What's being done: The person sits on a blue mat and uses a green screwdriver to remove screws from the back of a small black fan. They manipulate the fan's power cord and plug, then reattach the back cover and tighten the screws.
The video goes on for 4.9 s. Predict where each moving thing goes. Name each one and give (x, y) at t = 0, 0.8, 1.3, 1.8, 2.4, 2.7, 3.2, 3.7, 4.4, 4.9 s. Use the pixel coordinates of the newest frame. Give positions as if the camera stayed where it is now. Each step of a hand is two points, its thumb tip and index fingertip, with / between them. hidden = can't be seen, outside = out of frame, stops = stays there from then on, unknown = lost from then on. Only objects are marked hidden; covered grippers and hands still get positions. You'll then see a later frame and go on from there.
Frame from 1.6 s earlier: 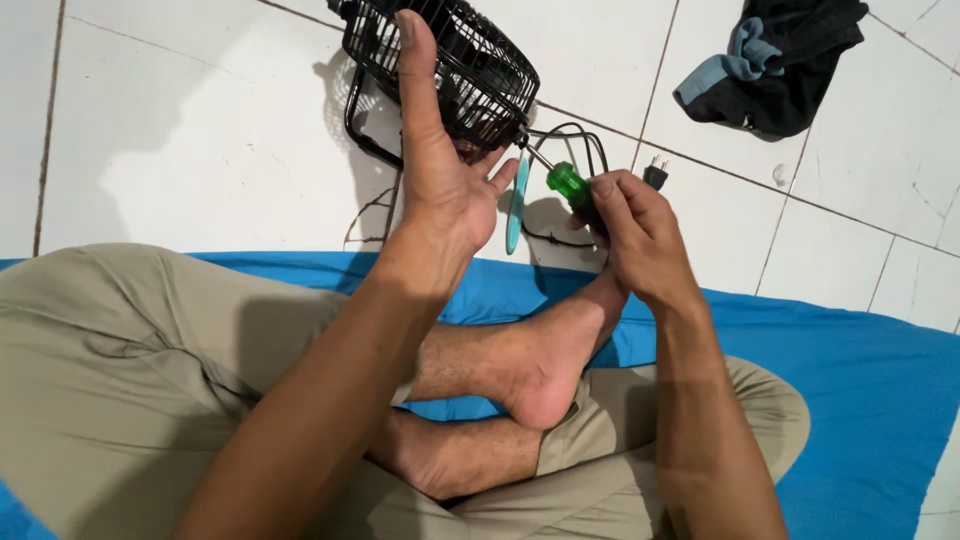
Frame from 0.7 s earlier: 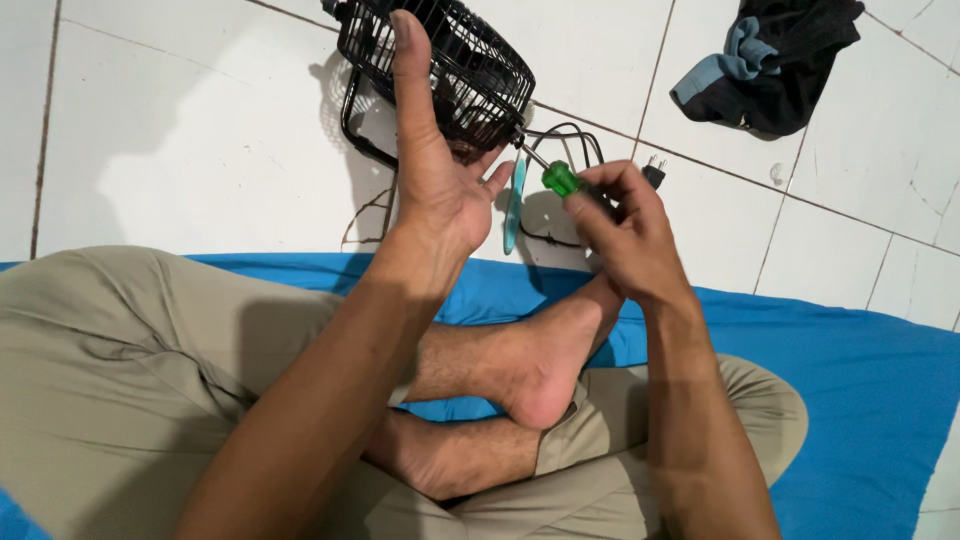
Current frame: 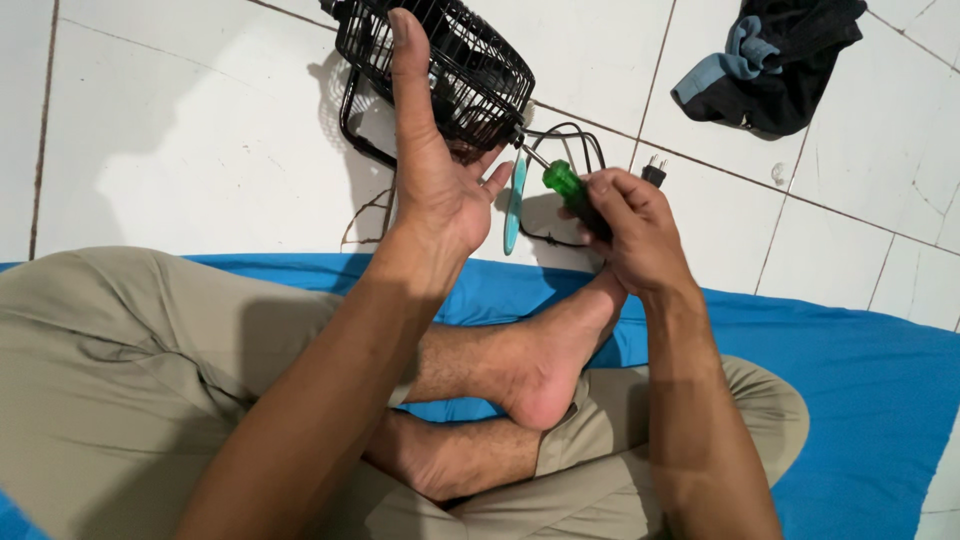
small black fan: (438, 72) (434, 69) (436, 70) (436, 69) (435, 72) (434, 72) (434, 64) (453, 58) (467, 50) (485, 68)
green-handled screwdriver: (566, 183) (564, 179) (563, 183) (561, 181) (564, 179) (562, 178) (561, 178) (586, 178) (578, 175) (590, 180)
left hand: (404, 68)/(412, 40) (404, 71)/(421, 51) (403, 70)/(423, 50) (399, 66)/(412, 45) (397, 66)/(429, 53) (393, 70)/(419, 51) (397, 61)/(428, 45) (380, 73)/(464, 44) (423, 20)/(469, 25) (430, 18)/(495, 57)
right hand: (592, 180)/(580, 190) (582, 189)/(578, 187) (595, 182)/(572, 188) (567, 203)/(580, 184) (594, 175)/(568, 182) (590, 176)/(576, 188) (588, 174)/(577, 179) (585, 209)/(606, 175) (606, 175)/(588, 174) (586, 205)/(603, 173)

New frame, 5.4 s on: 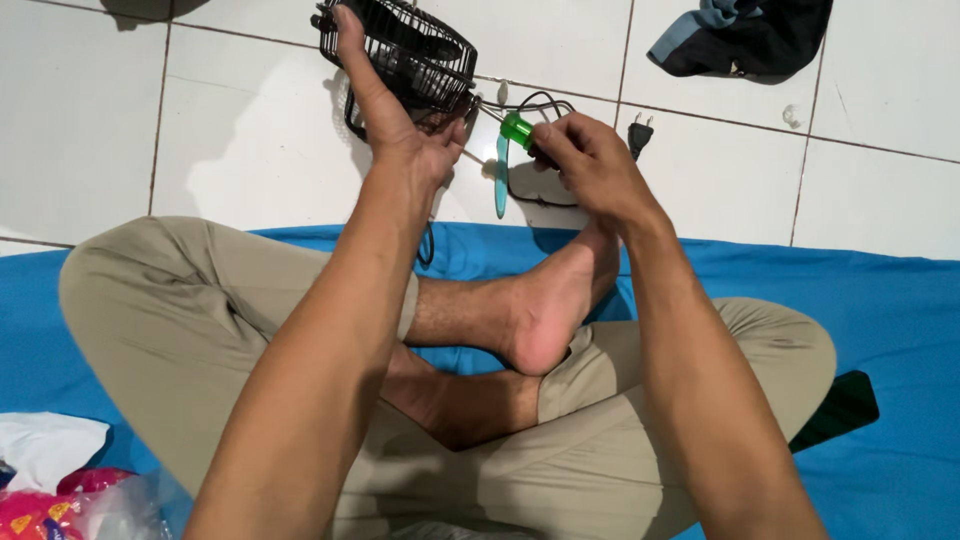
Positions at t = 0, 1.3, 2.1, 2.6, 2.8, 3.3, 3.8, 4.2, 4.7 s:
small black fan: (399, 60) (397, 59) (396, 61) (398, 58) (398, 60) (394, 63) (398, 63) (411, 67) (407, 89)
green-handled screwdriver: (519, 131) (514, 135) (516, 129) (512, 131) (514, 154) (538, 142) (547, 139) (549, 142) (567, 121)
left hand: (337, 13)/(427, 49) (333, 18)/(419, 48) (332, 19)/(416, 46) (334, 21)/(419, 48) (360, 1)/(383, 78) (365, 44)/(372, 51) (278, 33)/(271, 27) (373, 117)/outside (442, 104)/(349, 7)
right hand: (535, 134)/(538, 150) (529, 118)/(520, 152) (538, 124)/(528, 138) (528, 131)/(526, 147) (522, 135)/(516, 168) (535, 141)/(535, 166) (547, 143)/(544, 164) (546, 150)/(547, 160) (562, 132)/(563, 139)

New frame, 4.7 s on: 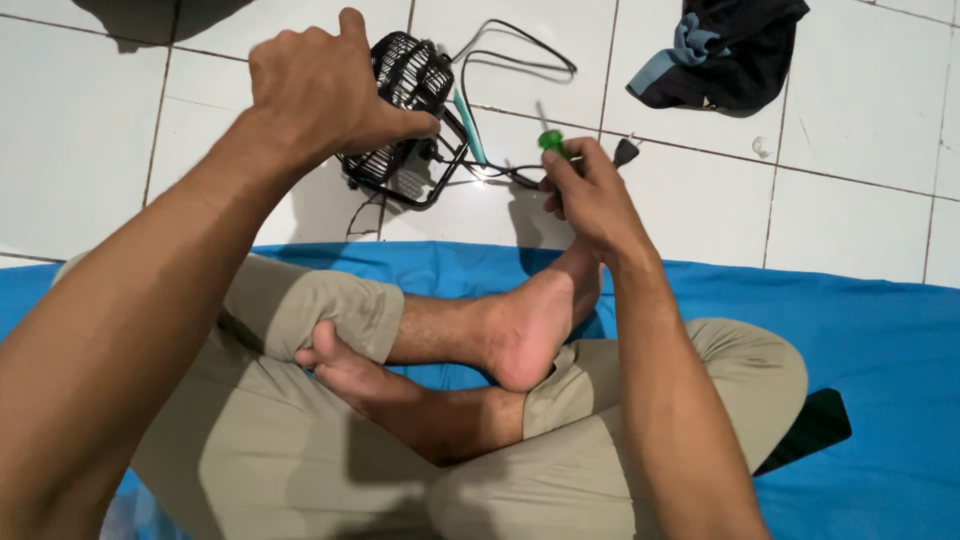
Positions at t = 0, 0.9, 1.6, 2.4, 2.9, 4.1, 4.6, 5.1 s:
small black fan: (396, 112) (399, 114) (413, 120) (375, 158) (382, 157) (379, 162) stops
green-handled screwdriver: (552, 144) (504, 185) (523, 184) (474, 217) (485, 223) (492, 223) stops
left hand: (429, 129)/(338, 36) (439, 104)/(349, 26) (404, 182)/(460, 156) (413, 204)/(381, 137) (424, 201)/(422, 186) (421, 206)/(431, 191) (425, 217)/(436, 199) (422, 215)/(434, 198)
right hand: (547, 155)/(549, 161) (494, 198)/(509, 192) (512, 195)/(526, 191) (474, 236)/(478, 215) (490, 236)/(488, 225) (492, 238)/(497, 217) (521, 207)/(523, 263) (495, 242)/(512, 210)

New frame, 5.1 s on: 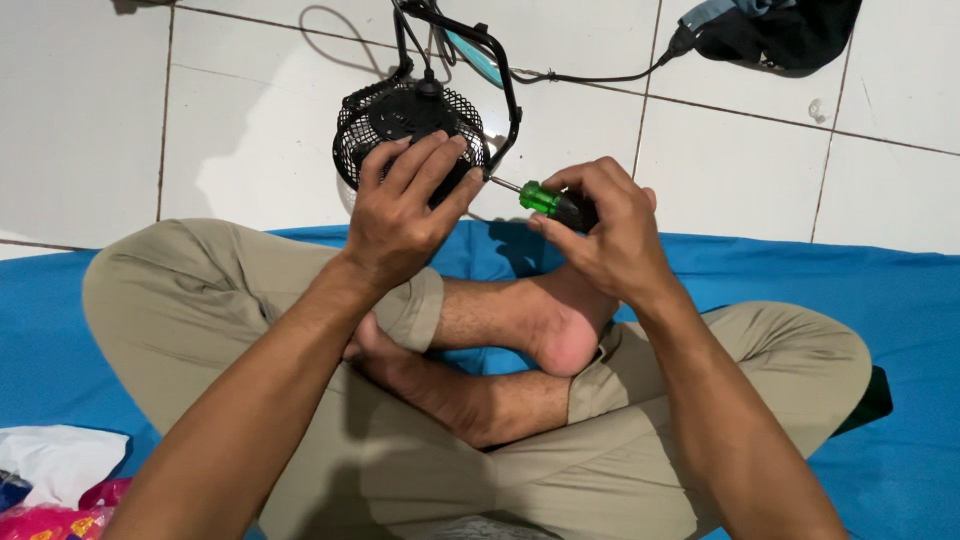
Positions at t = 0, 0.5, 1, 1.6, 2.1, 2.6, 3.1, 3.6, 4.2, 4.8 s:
left hand: (460, 190)/(472, 172) (474, 204)/(486, 189) (463, 192)/(479, 174) stops
right hand: (536, 220)/(554, 186) (515, 228)/(538, 191) (552, 232)/(556, 194) (550, 232)/(552, 189) (546, 225)/(563, 187) (543, 218)/(564, 181) (560, 206)/(551, 198) (542, 221)/(543, 186) (539, 226)/(543, 189) (553, 209)/(541, 199)

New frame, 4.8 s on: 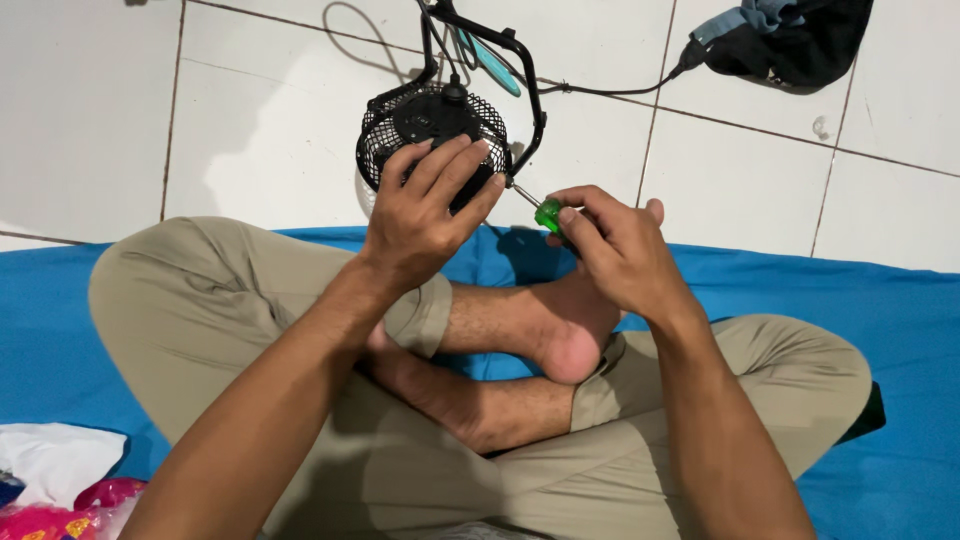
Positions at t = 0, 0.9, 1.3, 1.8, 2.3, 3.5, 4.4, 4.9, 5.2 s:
green-handled screwdriver: (550, 216) (562, 209) (559, 207) (551, 204) (558, 205) (551, 196) (583, 188) (580, 199) (561, 217)
small metal screw: hidden hidden hidden hidden hidden (506, 176) (543, 169) (539, 181) (523, 205)
small black washer: hidden hidden hidden hidden hidden hidden (550, 171) (546, 183) (527, 205)
left hand: (478, 195)/(492, 179) (478, 195)/(494, 178) (477, 196)/(492, 180) (474, 195)/(491, 177) (477, 193)/(492, 179) (478, 193)/(494, 175) (472, 206)/(472, 203) (473, 214)/(477, 195) (517, 218)/(500, 176)
right hand: (564, 213)/(551, 202) (547, 227)/(562, 188) (544, 222)/(564, 186) (544, 206)/(551, 204) (542, 217)/(560, 190) (514, 198)/(526, 146) (541, 181)/(546, 162) (534, 195)/(540, 172) (524, 216)/(519, 189)

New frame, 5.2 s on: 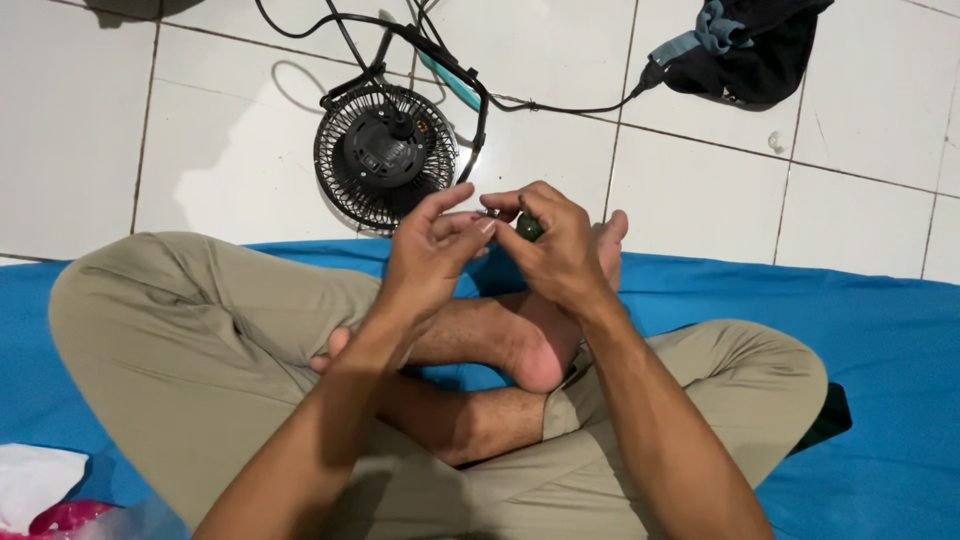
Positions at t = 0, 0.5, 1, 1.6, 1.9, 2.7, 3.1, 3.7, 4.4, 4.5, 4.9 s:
green-handled screwdriver: (528, 225) (524, 234) (533, 229) (539, 232) (538, 237) (562, 225) (543, 226) (542, 226) stops
small metal screw: (492, 214) (485, 220) (489, 220) (498, 229) (503, 226) (519, 217) (510, 217) (498, 217) (492, 219) stops
left hand: (487, 226)/(471, 189) (479, 229)/(472, 202) (487, 239)/(479, 205) (491, 241)/(491, 217) (491, 239)/(499, 225) (479, 229)/(488, 213) (481, 229)/(488, 211) (475, 221)/(474, 202) (485, 228)/(482, 206) (483, 228)/(480, 206) (478, 223)/(474, 203)
right hand: (493, 224)/(488, 199) (492, 237)/(489, 212) (499, 228)/(498, 212) (504, 243)/(513, 228) (502, 250)/(511, 242) (530, 221)/(537, 219) (509, 227)/(503, 217) (501, 223)/(503, 221) (499, 227)/(497, 218) stops

